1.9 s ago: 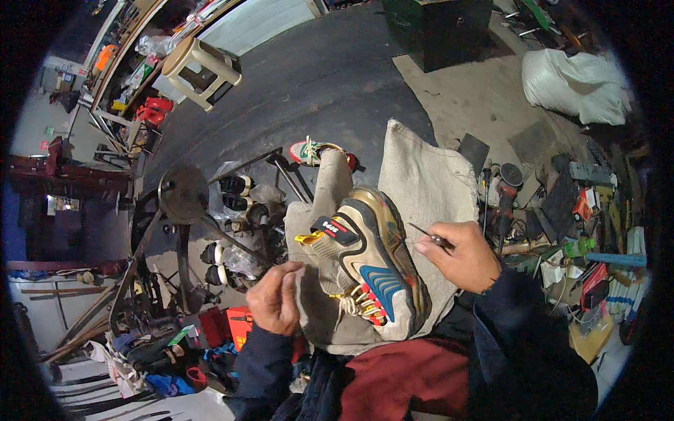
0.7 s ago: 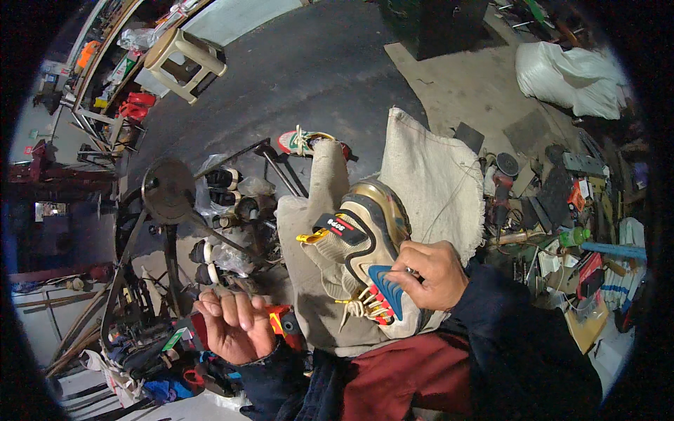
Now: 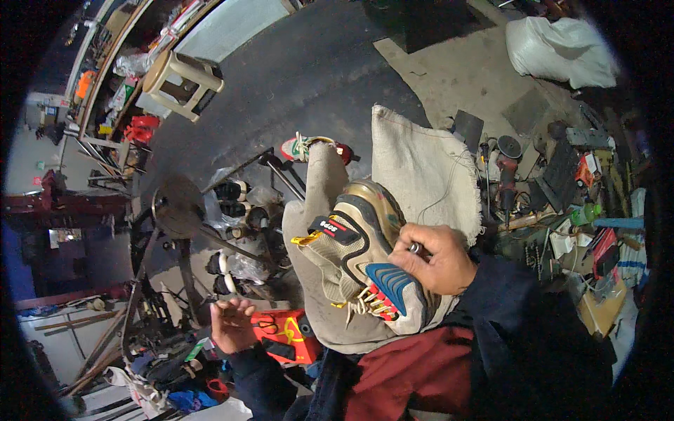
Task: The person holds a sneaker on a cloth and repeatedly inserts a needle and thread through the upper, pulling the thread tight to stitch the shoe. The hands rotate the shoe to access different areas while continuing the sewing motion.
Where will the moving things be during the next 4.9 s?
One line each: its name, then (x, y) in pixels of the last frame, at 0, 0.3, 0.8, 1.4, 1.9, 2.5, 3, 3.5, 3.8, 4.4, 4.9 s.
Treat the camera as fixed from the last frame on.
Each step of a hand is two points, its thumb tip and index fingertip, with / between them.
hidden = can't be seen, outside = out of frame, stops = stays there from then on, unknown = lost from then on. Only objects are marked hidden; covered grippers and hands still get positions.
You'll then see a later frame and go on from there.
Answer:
beige and blue sneaker: (365, 258) (378, 256) (377, 254) (376, 251) (373, 243) (374, 248) (376, 260) stops
metal stitching awl: (415, 248) (437, 208) (424, 263) (415, 252) (413, 251) (414, 242) (434, 246) (430, 248) (417, 242) (420, 234) (462, 243)
thin dark sewing thread: (290, 295) (417, 223) (425, 231) (425, 231) (425, 231) hidden hidden hidden hidden hidden (436, 233)
left hand: (210, 306)/(224, 310) (243, 298)/(223, 287) (349, 284)/(346, 255) (382, 265)/(373, 237) (389, 266)/(381, 235) (389, 264)/(384, 232) (339, 279)/(336, 265) (326, 272)/(335, 252) (379, 267)/(381, 259) (377, 260)/(385, 253) (390, 265)/(385, 242)
right hand: (392, 257)/(404, 255) (439, 222)/(424, 201) (427, 275)/(406, 254) (428, 263)/(403, 251) (425, 257)/(399, 251) (408, 254)/(402, 248) (422, 258)/(412, 250) (419, 256)/(412, 246) (415, 254)/(417, 242) (408, 253)/(438, 221) (463, 264)/(444, 213)

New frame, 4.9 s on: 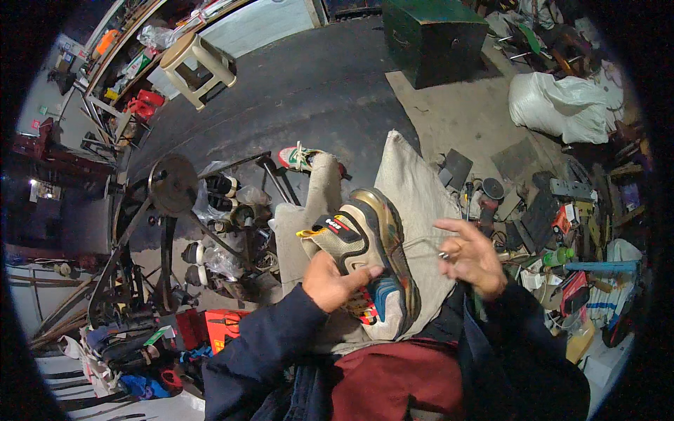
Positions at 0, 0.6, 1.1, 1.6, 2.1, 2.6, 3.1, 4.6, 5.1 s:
metal stitching awl: (444, 256) (452, 289) (452, 279) (402, 247) (401, 255) (409, 250) hidden (401, 273) (413, 278)
thin dark sewing thread: (421, 247) (425, 259) (422, 259) (413, 226) (418, 225) (385, 248) (421, 236) (418, 241) (409, 237)
left hand: (376, 270)/(373, 249) (384, 260)/(374, 234) (380, 262)/(373, 238) (254, 251)/(274, 274) (300, 274)/(299, 275) (363, 263)/(366, 257) (355, 253)/(360, 248) (191, 270)/(200, 273) (317, 272)/(315, 240)
right hand: (445, 273)/(431, 229) (436, 297)/(447, 300) (426, 285)/(443, 288) (379, 278)/(400, 254) (381, 270)/(398, 250) (404, 259)/(405, 248) (486, 200)/(474, 194) (388, 276)/(397, 273) (419, 285)/(403, 263)

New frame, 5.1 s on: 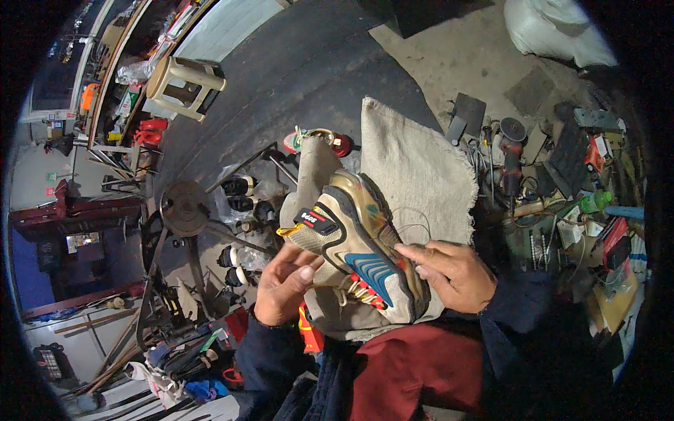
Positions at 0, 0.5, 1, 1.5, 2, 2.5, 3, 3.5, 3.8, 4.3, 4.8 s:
metal stitching awl: (419, 259) (414, 259) (404, 246) (395, 246) (404, 245) (405, 244) (385, 243) (387, 245) (389, 238) (469, 234) (435, 280)
thin dark sewing thread: (415, 223) (415, 223) (415, 223) (415, 223) (415, 223) (408, 203) hidden hidden hidden (423, 232) (411, 218)
left hand: (310, 271)/(311, 234) (370, 271)/(367, 237) (375, 269)/(377, 250) (377, 274)/(379, 242) (338, 272)/(349, 251) (289, 270)/(284, 273) (300, 259)/(311, 243) (342, 260)/(344, 243) (336, 251)/(326, 256) (342, 250)/(329, 237) (361, 254)/(352, 233)
right hand: (429, 265)/(405, 244) (424, 270)/(397, 251) (418, 253)/(393, 248) (393, 256)/(388, 251) (395, 260)/(393, 249) (393, 260)/(392, 247) (390, 254)/(392, 241) (386, 265)/(386, 240) (388, 266)/(401, 227) (447, 251)/(447, 223) (419, 291)/(431, 286)

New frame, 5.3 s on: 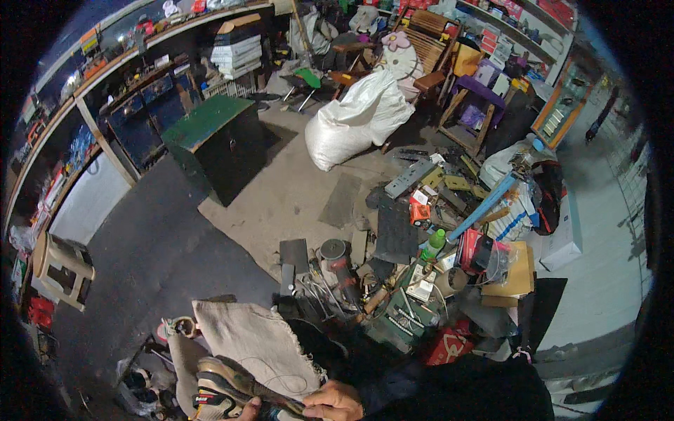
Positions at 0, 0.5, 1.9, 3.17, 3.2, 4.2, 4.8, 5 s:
beige and blue sneaker: (232, 394) (234, 398) (242, 404) (243, 404) (243, 404) (237, 408) (240, 403) (240, 402)
metal stitching awl: (303, 403) hidden hidden (285, 351) (277, 367) (284, 368) (288, 389) (286, 393)
thin dark sewing thread: (276, 377) hidden (271, 381) (249, 353) (248, 349) outside outside outside
left hand: (252, 401)/(244, 392) outside (245, 406)/(241, 405) (239, 401)/(237, 403) (238, 401)/(237, 403) outside outside outside
right hand: (299, 412)/(301, 412) (265, 413)/(271, 391) (288, 341)/(283, 346) (285, 341)/(275, 332) (279, 368)/(269, 359) (272, 375)/(277, 380) (274, 412)/(287, 394) (274, 411)/(287, 396)

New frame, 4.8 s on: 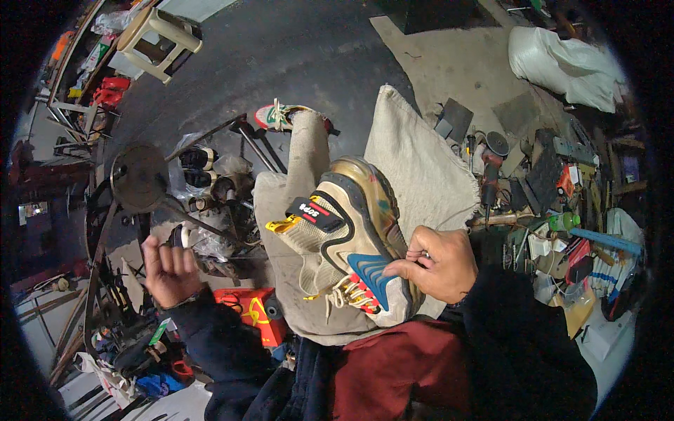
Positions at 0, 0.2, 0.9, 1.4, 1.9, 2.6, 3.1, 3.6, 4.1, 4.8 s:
metal stitching awl: (424, 255) (417, 258) (482, 178) (418, 270) (416, 263) (402, 259) (407, 254) (411, 252) (413, 250) (427, 232)
thin dark sewing thread: (263, 258) (263, 272) (436, 193) (414, 216) (414, 216) (414, 216) (414, 216) (414, 216) hidden hidden
left hand: (146, 242)/(156, 236) (147, 259)/(160, 255) (204, 270)/(187, 246) (343, 289)/(346, 240) (373, 280)/(374, 255) (376, 279)/(379, 251) (376, 275)/(379, 243) (308, 267)/(317, 249) (274, 250)/(275, 257) (365, 261)/(369, 240)
right hand: (387, 274)/(417, 260) (386, 272)/(414, 262) (474, 191)/(474, 171) (427, 281)/(406, 258) (428, 274)/(404, 258) (412, 274)/(392, 264) (402, 267)/(401, 257) (402, 265)/(396, 254) (404, 262)/(395, 250) (396, 254)/(401, 240)

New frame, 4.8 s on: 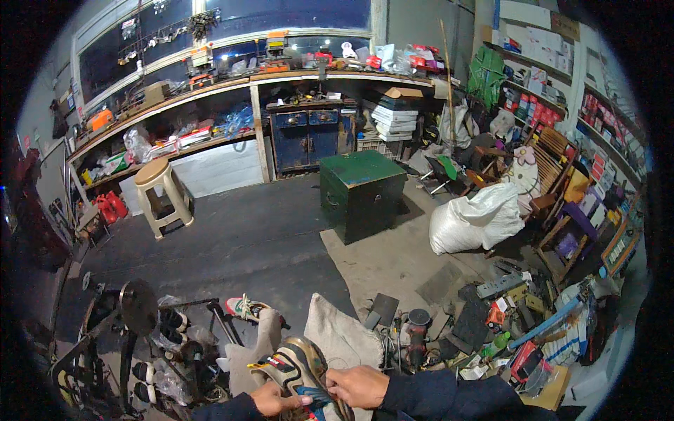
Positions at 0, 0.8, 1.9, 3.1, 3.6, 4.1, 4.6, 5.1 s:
metal stitching awl: (351, 380) (362, 370) (344, 392) (356, 386) (382, 362) (348, 386) (337, 411) (389, 355)
thin dark sewing thread: hidden hidden hidden (330, 388) (348, 374) (237, 384) (220, 409) (353, 379)
left hand: (307, 398)/(310, 389) (309, 394)/(308, 395) (247, 385)/(246, 397) (312, 393)/(309, 390) (298, 386)/(302, 388) (165, 354)/(179, 351) (125, 353)/(133, 358) (138, 363)/(143, 372)
right hand: (329, 393)/(332, 386) (347, 392)/(371, 373) (328, 410)/(343, 391) (351, 390)/(349, 385) (374, 364)/(372, 354) (340, 396)/(345, 397) (332, 411)/(344, 406) (371, 361)/(375, 364)

